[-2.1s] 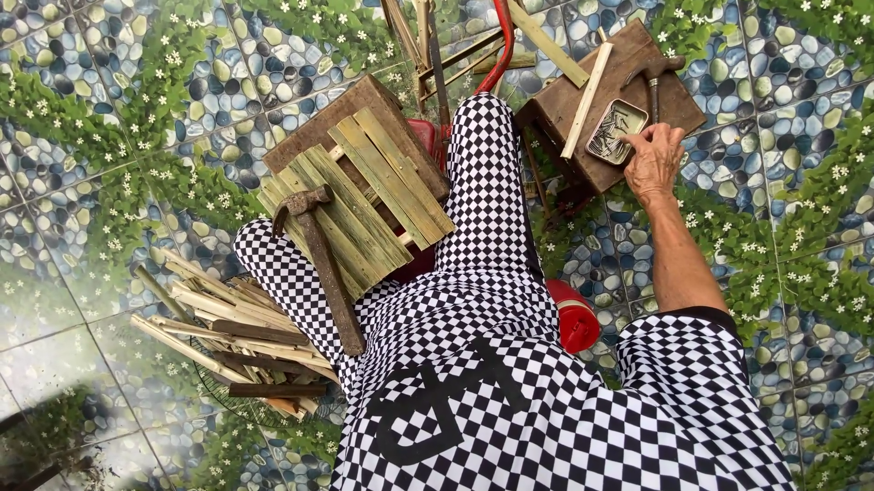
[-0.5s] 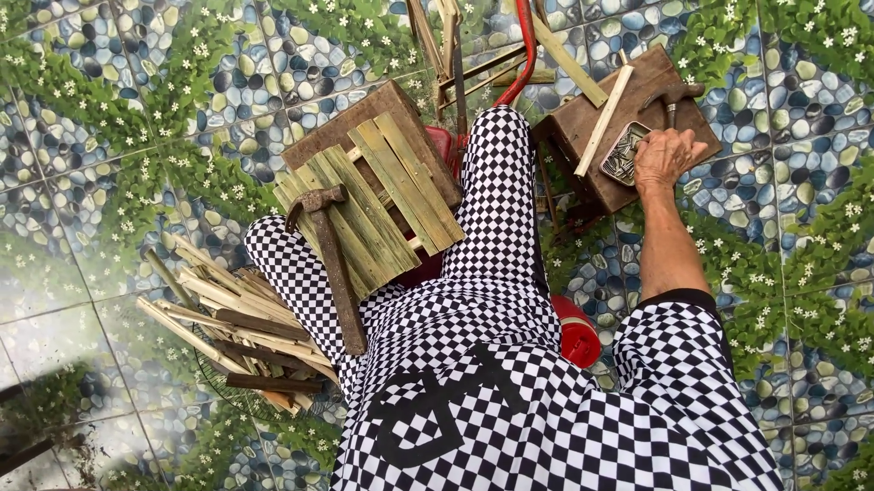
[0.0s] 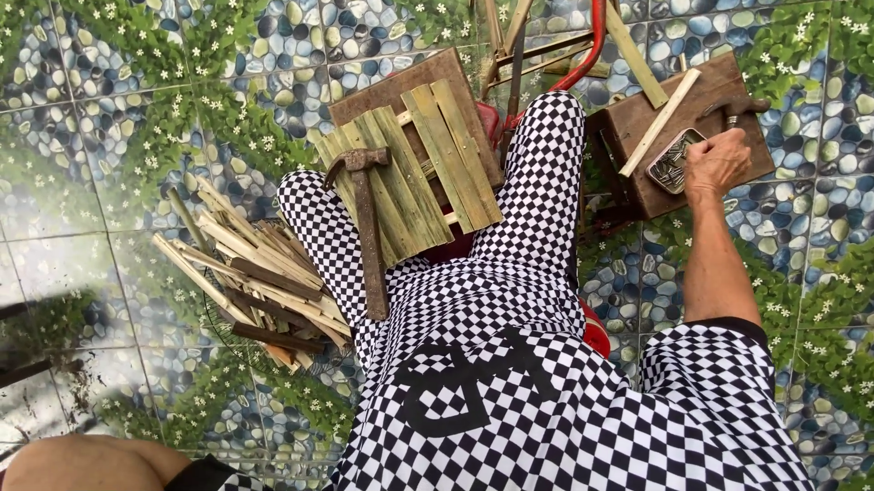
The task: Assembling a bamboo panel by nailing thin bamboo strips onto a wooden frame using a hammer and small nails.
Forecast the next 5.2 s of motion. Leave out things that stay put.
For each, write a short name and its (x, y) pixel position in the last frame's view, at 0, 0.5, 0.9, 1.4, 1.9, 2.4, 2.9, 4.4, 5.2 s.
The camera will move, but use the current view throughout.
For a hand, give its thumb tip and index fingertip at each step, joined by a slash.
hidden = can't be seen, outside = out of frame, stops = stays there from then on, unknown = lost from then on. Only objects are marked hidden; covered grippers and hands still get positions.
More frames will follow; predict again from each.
thin green bamboo strip: hidden (167, 395) (362, 131) (403, 135) (424, 153) (428, 159) (426, 161) (421, 167) (418, 172)
right hand: (710, 150)/(716, 144) (649, 95)/(652, 89) (467, 157)/(465, 155) (444, 186)/(442, 189) (450, 197)/(450, 203) (458, 199)/(460, 205) (459, 200)/(461, 205) (438, 202)/(443, 204) (395, 106)/(400, 102)

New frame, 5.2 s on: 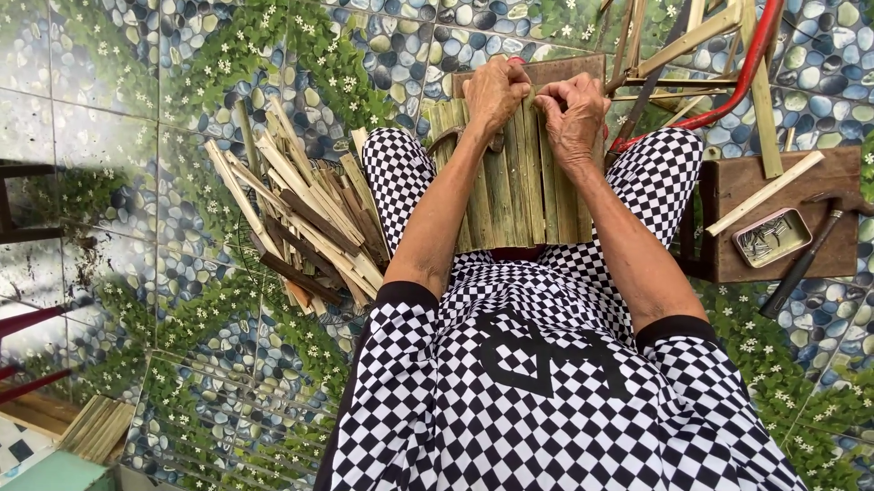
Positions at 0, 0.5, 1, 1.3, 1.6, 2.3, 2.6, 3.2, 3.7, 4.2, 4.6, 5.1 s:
thin green bamboo strip: (529, 169) (530, 170) (529, 167) (531, 166) (529, 166) (532, 166) (532, 165) (534, 166) (538, 169) (575, 159) (614, 117) (558, 83)
left hand: (522, 90)/(526, 90) (523, 85)/(528, 89) (523, 88)/(530, 84) (511, 85)/(530, 81) (500, 87)/(531, 84) (511, 97)/(526, 87) (522, 87)/(525, 82) (525, 76)/(520, 79) (533, 94)/(532, 84) (539, 71)/(529, 68) (540, 83)/(526, 82) (528, 155)/(507, 151)
right hand: (534, 97)/(541, 95) (548, 85)/(544, 95) (525, 100)/(539, 103) (530, 96)/(541, 99) (526, 96)/(537, 100) (531, 99)/(535, 97) (533, 96)/(538, 95) (538, 96)/(544, 99) (541, 106)/(545, 105) (546, 79)/(549, 84) (552, 86)/(559, 84) (542, 121)/(553, 123)

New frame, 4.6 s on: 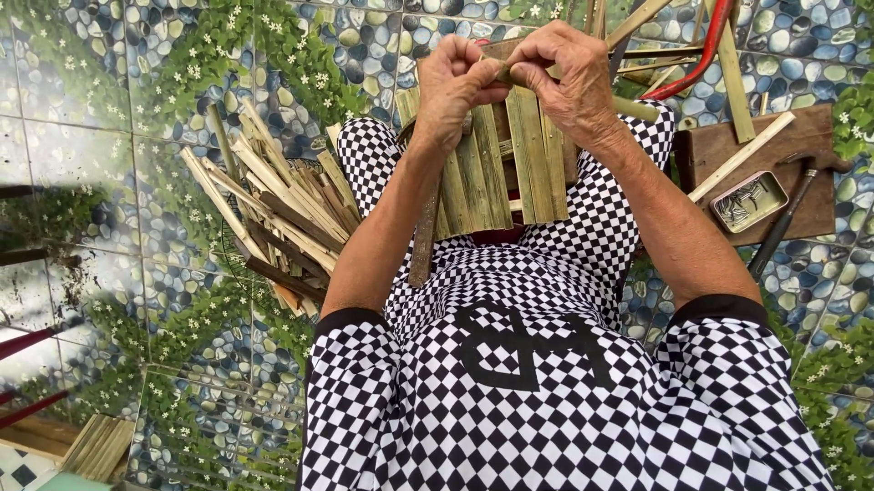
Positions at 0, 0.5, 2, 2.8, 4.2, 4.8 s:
thin green bamboo strip: (571, 91) (516, 61) (503, 137) (506, 142) stops
left hand: (495, 62)/(481, 62) (493, 137)/(472, 135) (523, 220)/(520, 210) (512, 222)/(517, 216) (461, 103)/(464, 82) (496, 76)/(485, 73)
right hand: (505, 63)/(513, 61) (501, 101)/(512, 102) (514, 190)/(515, 191) (524, 191)/(528, 194) (537, 204)/(536, 209) (529, 226)/(529, 230)

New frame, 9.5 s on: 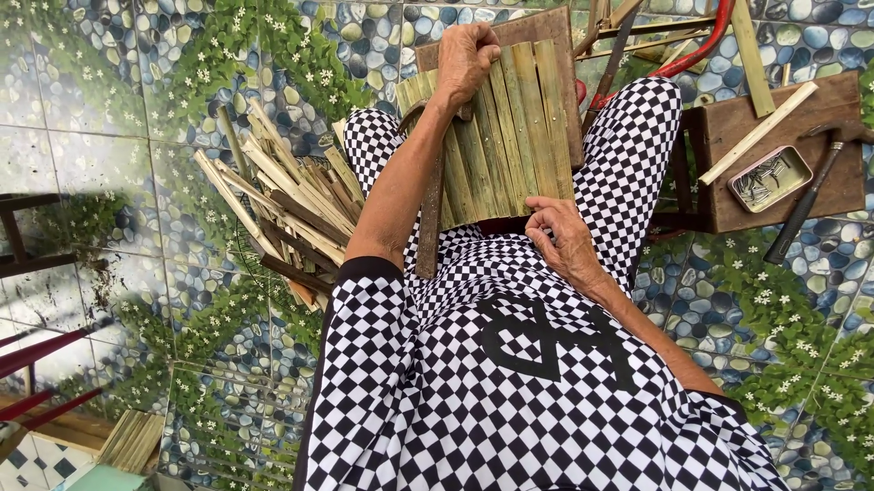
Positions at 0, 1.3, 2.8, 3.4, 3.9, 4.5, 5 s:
right hand: (529, 228)/(532, 229) (532, 220)/(527, 221) (542, 213)/(538, 217) (540, 215)/(532, 218) (537, 216)/(530, 215) (538, 215)/(540, 221) (536, 195)/(535, 198)

